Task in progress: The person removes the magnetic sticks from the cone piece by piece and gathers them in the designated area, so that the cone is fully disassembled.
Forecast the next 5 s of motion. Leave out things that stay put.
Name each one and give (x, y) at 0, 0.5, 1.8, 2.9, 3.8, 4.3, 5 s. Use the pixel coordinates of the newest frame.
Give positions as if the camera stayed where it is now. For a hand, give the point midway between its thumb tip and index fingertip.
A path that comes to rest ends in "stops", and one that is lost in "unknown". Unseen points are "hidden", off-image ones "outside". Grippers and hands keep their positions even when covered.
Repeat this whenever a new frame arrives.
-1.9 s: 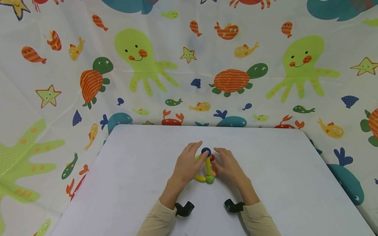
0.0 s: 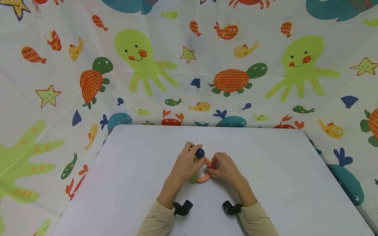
dark blue magnetic ball: (200, 153) (198, 155) (198, 156) (197, 155) (180, 143) (172, 141) (168, 145)
left hand: (200, 153) (198, 155) (198, 157) (198, 155) (181, 142) (170, 141) (165, 145)

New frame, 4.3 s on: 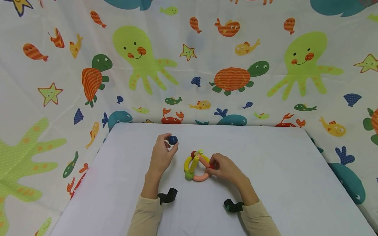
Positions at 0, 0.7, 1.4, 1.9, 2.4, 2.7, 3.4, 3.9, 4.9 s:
dark blue magnetic ball: (172, 140) (169, 144) (166, 149) (167, 151) stops
left hand: (170, 140) (166, 144) (164, 149) (164, 150) (164, 150) (164, 150) (164, 149) (165, 146) (184, 145)
right hand: (205, 170) (205, 169) (205, 169) (205, 169) (205, 169) (205, 169) (205, 169) (205, 167) (201, 163)

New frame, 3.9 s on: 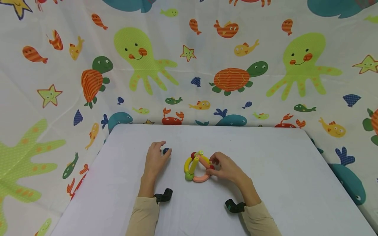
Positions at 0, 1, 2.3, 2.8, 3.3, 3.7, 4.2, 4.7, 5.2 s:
magnetic ring base with red and green balls: (197, 168) (197, 168) (200, 171) (200, 169) (201, 166) (201, 165) (201, 163) stops
straight pink magnetic stick: (204, 163) (204, 163) (204, 163) (207, 161) (210, 159) (212, 159) (214, 159) (218, 158) (223, 160)
straight yellow magnetic stick: (193, 166) (193, 166) (195, 165) (194, 164) (192, 161) (191, 160) (187, 159) (181, 159) (177, 165)
light green magnetic stick: (198, 153) (198, 153) (198, 153) (201, 154) (202, 154) (204, 154) (205, 161) stops
left hand: (165, 146) (184, 146) (196, 160) (196, 161) (193, 159) (191, 157) (185, 157) (176, 159) (171, 167)
right hand: (205, 168) (201, 163) (199, 160) (201, 160) (205, 158) (205, 159) (207, 158) (212, 157) (219, 161)

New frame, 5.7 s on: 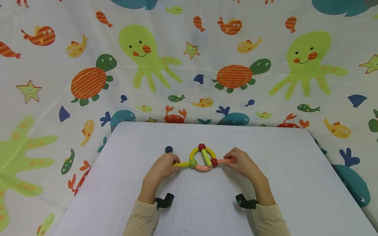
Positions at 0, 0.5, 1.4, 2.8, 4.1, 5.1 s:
left hand: (177, 167) (177, 169) (177, 169) (203, 153) (214, 161) (214, 161)
right hand: (221, 163) (221, 166) (220, 166) (215, 161) stops

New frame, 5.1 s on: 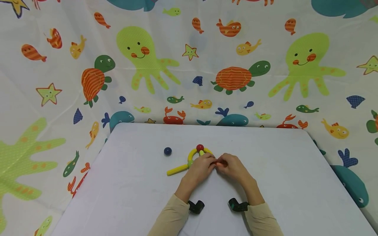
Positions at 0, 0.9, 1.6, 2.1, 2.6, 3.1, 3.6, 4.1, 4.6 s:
straight pink magnetic stick: (222, 165) (225, 164) (226, 164) (227, 165) (231, 160) (234, 150) (238, 142) (240, 139) (240, 139)
right hand: (214, 166) (217, 165) (218, 165) (220, 166) (224, 161) (228, 150) (234, 142) (235, 139) (236, 139)

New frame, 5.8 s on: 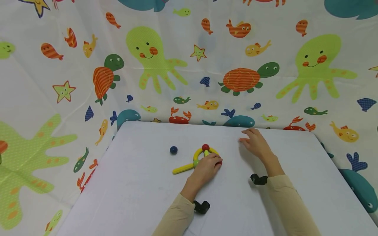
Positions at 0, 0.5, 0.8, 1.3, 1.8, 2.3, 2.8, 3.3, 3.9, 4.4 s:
magnetic ring base with red and green balls: hidden (207, 159) (207, 159) (207, 159) (207, 159) (207, 159) (207, 159) (210, 161) (211, 164) (212, 165)
straight yellow magnetic stick: (183, 168) (183, 168) (183, 168) (183, 168) hidden hidden hidden (194, 181) (213, 191) (219, 193)
light green magnetic stick: (206, 153) (206, 153) (206, 153) (206, 153) (206, 153) (207, 158) (208, 158) (212, 158) stops
right hand: (239, 137) (235, 139) (230, 142) (220, 147) (209, 155) (203, 161) (204, 161) (210, 160) stops

